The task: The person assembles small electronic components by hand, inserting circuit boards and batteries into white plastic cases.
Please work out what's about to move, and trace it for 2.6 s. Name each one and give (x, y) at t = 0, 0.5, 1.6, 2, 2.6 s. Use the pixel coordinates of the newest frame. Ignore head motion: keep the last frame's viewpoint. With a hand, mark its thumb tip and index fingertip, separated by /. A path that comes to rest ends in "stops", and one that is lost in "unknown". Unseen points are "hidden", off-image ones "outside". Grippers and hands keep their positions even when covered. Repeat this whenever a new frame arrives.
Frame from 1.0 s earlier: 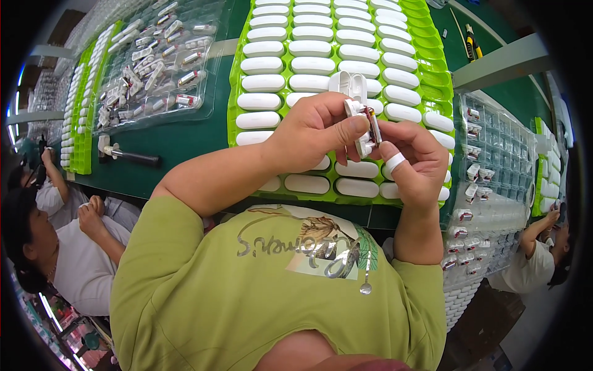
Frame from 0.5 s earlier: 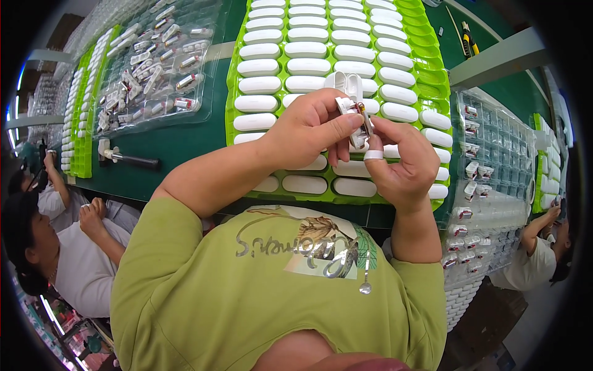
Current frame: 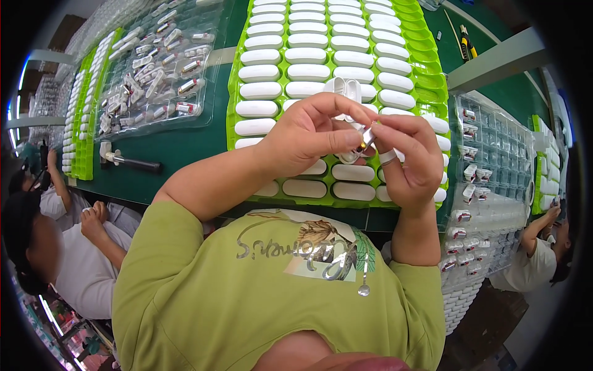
white plastic insert with battery and circuit board: (358, 137) (360, 134) (281, 225) (281, 237) (284, 210)
left hand: (353, 140)/(367, 113) (357, 148)/(370, 126) (291, 198)/(299, 219) (288, 218)/(292, 225) (281, 198)/(295, 200)
right hand: (379, 140)/(383, 121) (368, 149)/(370, 132) (320, 231)/(305, 219) (300, 236)/(292, 228) (291, 199)/(285, 204)

